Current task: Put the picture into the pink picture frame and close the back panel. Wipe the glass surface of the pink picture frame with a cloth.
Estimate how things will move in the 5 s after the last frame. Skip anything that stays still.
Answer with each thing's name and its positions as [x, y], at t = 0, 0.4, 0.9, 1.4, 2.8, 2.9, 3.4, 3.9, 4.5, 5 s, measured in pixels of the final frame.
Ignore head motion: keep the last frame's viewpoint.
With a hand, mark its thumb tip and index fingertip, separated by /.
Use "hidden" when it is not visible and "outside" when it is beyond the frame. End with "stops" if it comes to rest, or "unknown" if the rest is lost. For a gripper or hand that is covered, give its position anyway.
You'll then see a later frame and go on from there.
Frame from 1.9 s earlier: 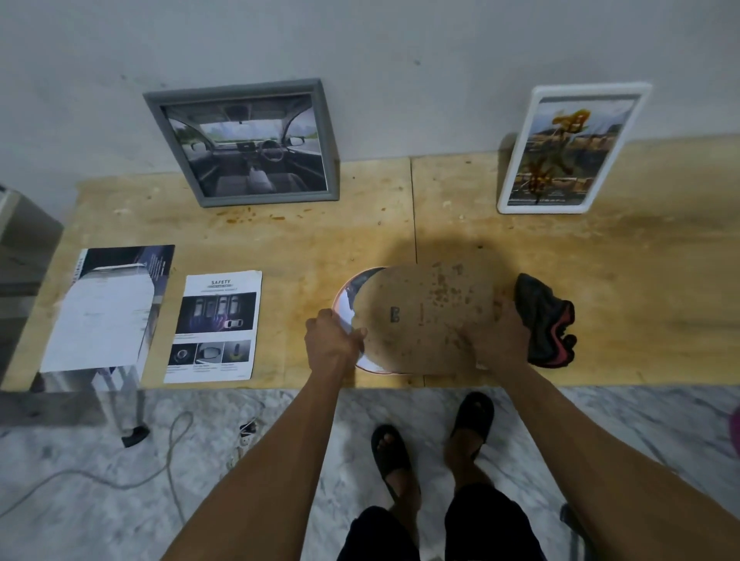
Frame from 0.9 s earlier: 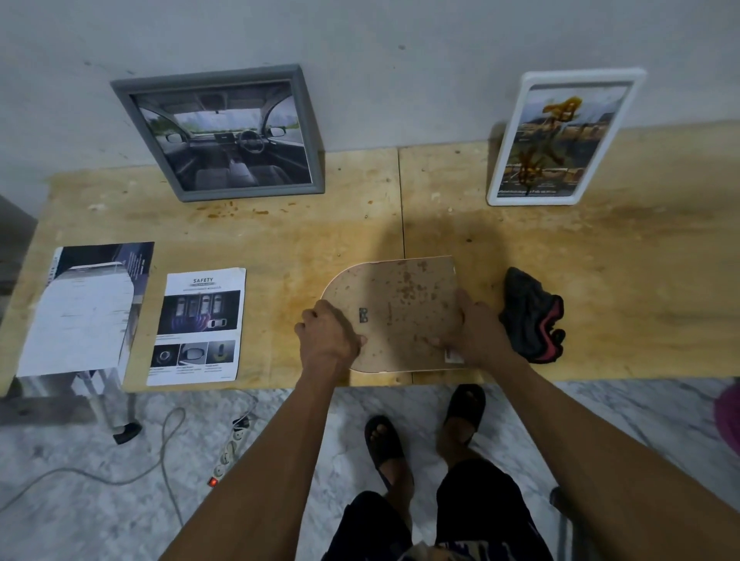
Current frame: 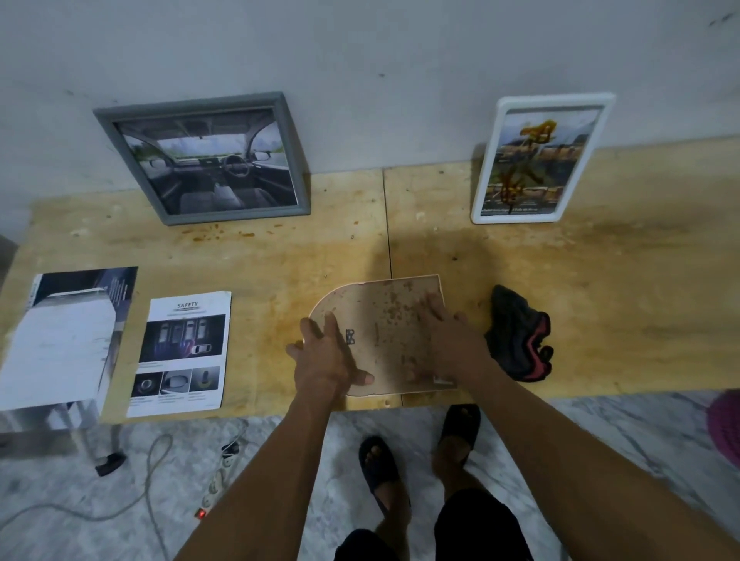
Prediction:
pink arched picture frame: [379, 337] [380, 336] [379, 336] [381, 318] [396, 326] stops
arched brown back panel: [380, 335] [381, 335] [380, 337] [381, 319] hidden hidden hidden hidden hidden hidden
black and red cloth: [520, 335] [520, 335] [520, 335] [520, 335] [520, 335] [520, 335] [520, 335] [512, 318] [475, 286] [424, 286]
left hand: [372, 377]/[329, 313] [365, 378]/[327, 314] [349, 351]/[308, 348] [318, 320]/[314, 317] [360, 352]/[349, 345] [360, 351]/[349, 343] [360, 337]/[340, 334] [353, 321]/[345, 293] stops
right hand: [418, 363]/[419, 300] [416, 370]/[417, 323] [409, 383]/[418, 340] [418, 382]/[411, 355] [450, 336]/[444, 332] [448, 335]/[444, 335] [467, 329]/[467, 317] [492, 325]/[503, 303] [483, 277]/[480, 267] [409, 292]/[417, 267]

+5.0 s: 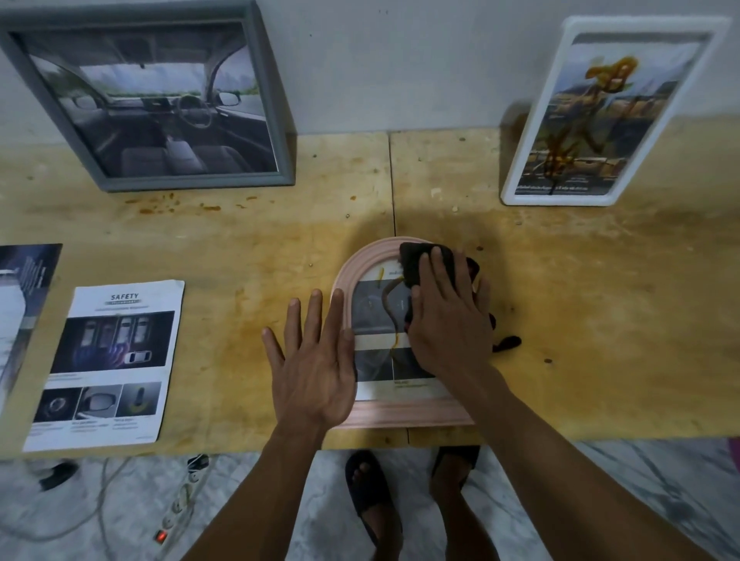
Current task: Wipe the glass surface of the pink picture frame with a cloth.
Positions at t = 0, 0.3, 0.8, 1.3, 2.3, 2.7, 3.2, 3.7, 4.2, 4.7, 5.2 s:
black and red cloth: [442, 283] [435, 284] [409, 294] [375, 318] [428, 319] [415, 295] [380, 326] [454, 344] [382, 347] [403, 392] [365, 366]
right hand: [421, 291]/[431, 257] [418, 306]/[425, 263] [396, 301]/[395, 266] [371, 304]/[359, 286] [448, 281]/[444, 274] [392, 310]/[407, 279] [371, 361]/[357, 330] [468, 338]/[454, 319] [381, 378]/[375, 350] [401, 407]/[390, 393] [368, 382]/[348, 355]

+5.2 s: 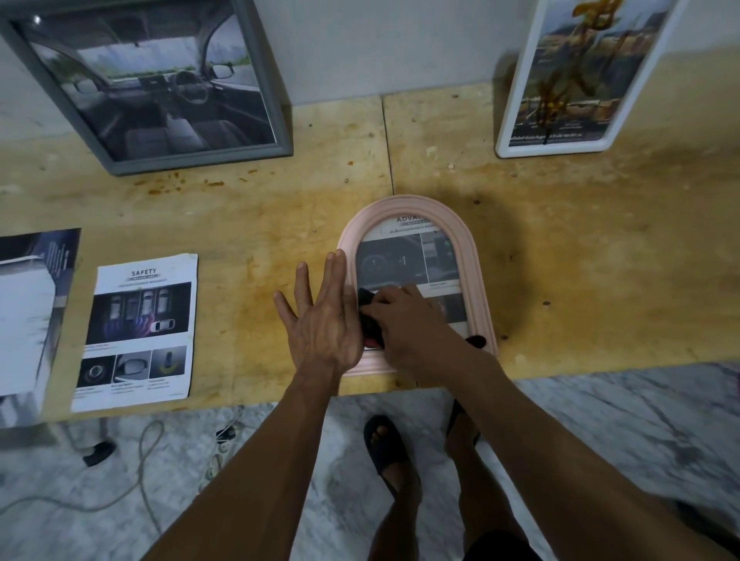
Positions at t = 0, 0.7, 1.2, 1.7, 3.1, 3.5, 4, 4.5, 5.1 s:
black and red cloth: [372, 318] [443, 275] [423, 243] [384, 290] [385, 349] [431, 344] [548, 310] [568, 305] [568, 305]
left hand: [349, 283]/[336, 250] [349, 282]/[336, 251] [349, 285]/[339, 249] [347, 282]/[337, 249] [349, 284]/[338, 252] [349, 283]/[337, 252] [349, 284]/[339, 251] [347, 286]/[333, 278] [356, 301]/[337, 273]
right hand: [376, 331]/[356, 309] [453, 279]/[440, 267] [409, 261]/[416, 229] [379, 310]/[366, 297] [386, 358]/[383, 353] [426, 356]/[428, 355] [558, 284]/[560, 273] [489, 292]/[494, 270] [474, 300]/[489, 282]

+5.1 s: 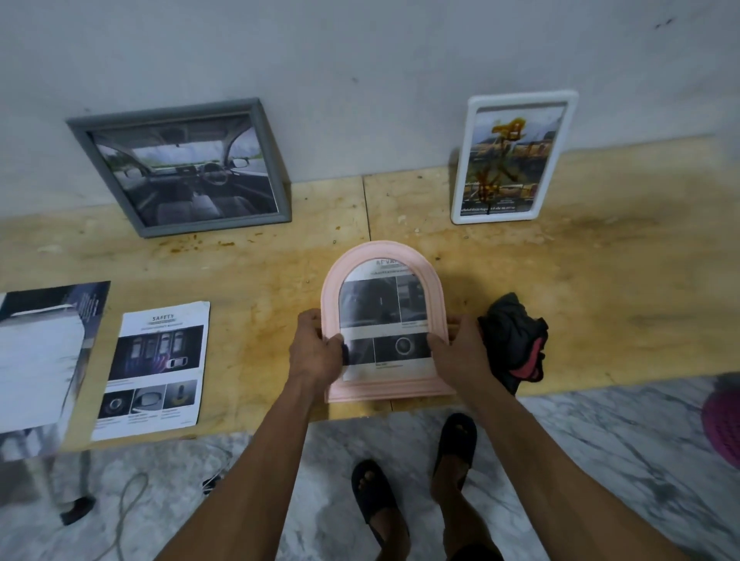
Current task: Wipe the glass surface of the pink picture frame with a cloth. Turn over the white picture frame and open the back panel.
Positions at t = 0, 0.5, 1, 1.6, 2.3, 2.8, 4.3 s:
pink arched picture frame: [384, 323] [375, 241] [367, 158] [361, 149] stops
white picture frame: [510, 158] [510, 158] [510, 158] [510, 158] [510, 158] [510, 158] [380, 272]
left hand: [340, 338]/[325, 315] [324, 260]/[301, 228] [326, 181]/[308, 160] [323, 175]/[307, 155] [329, 221]/[300, 195] [442, 215]/[423, 193] [307, 247]/[324, 260]
right hand: [433, 335]/[446, 321] [433, 265]/[446, 234] [417, 169]/[422, 161] [407, 164]/[410, 161] [433, 216]/[444, 191] [556, 207]/[557, 196] [425, 235]/[406, 249]

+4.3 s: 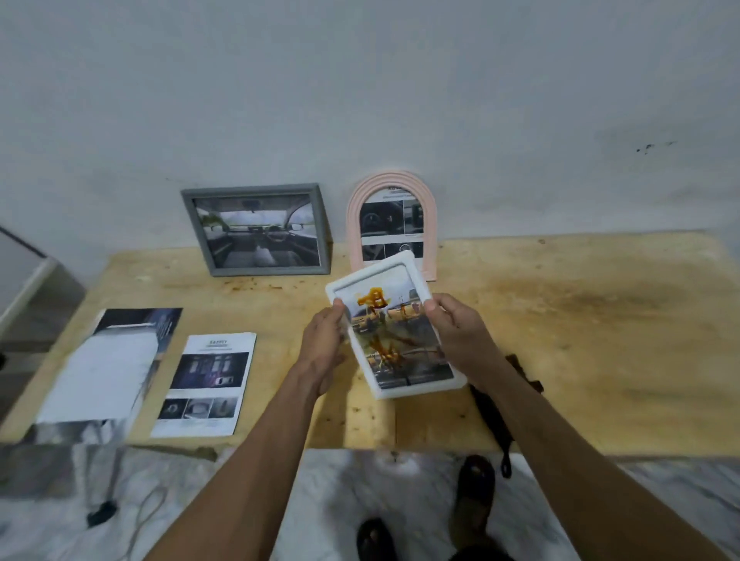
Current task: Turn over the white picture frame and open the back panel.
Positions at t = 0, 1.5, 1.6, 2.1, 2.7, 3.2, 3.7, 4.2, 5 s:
white picture frame: [394, 326] [383, 386] stops
left hand: [341, 301]/[353, 312] [341, 393]/[330, 380] [343, 385]/[322, 370] [351, 358]/[332, 351] [352, 355]/[332, 353] [352, 358]/[331, 354] [361, 364]/[331, 361] [356, 359]/[332, 361] [354, 360]/[335, 374]
right hand: [429, 302]/[415, 311] [436, 400]/[436, 393] [431, 396]/[438, 386] [428, 388]/[434, 369] [431, 385]/[432, 368] [441, 388]/[435, 370] [440, 384]/[434, 369] [443, 385]/[434, 370] [426, 387]/[429, 371]

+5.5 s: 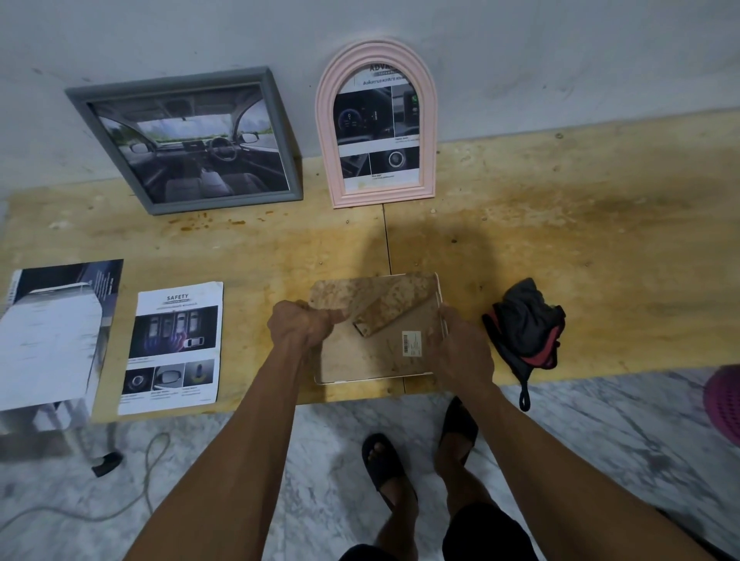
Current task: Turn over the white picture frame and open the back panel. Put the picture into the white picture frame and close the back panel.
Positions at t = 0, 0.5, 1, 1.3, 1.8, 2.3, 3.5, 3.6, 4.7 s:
rectangular brown back panel with stand: [375, 327] [357, 329] [328, 329] [325, 327] [425, 295] [512, 235] [517, 228] stops
left hand: [350, 306]/[320, 324] [332, 316]/[303, 324] [289, 321]/[267, 315] [280, 323]/[262, 315] [399, 310]/[359, 284] [490, 238]/[467, 233] [402, 260]/[376, 255] [372, 290]/[346, 279] [337, 303]/[318, 292]
right hand: [431, 326]/[436, 309] [440, 327]/[438, 311] [434, 326]/[434, 310] [422, 314]/[435, 298] [497, 296]/[505, 278] [572, 228]/[583, 213] [490, 270]/[491, 247] [464, 288]/[466, 269] [402, 339]/[425, 309]

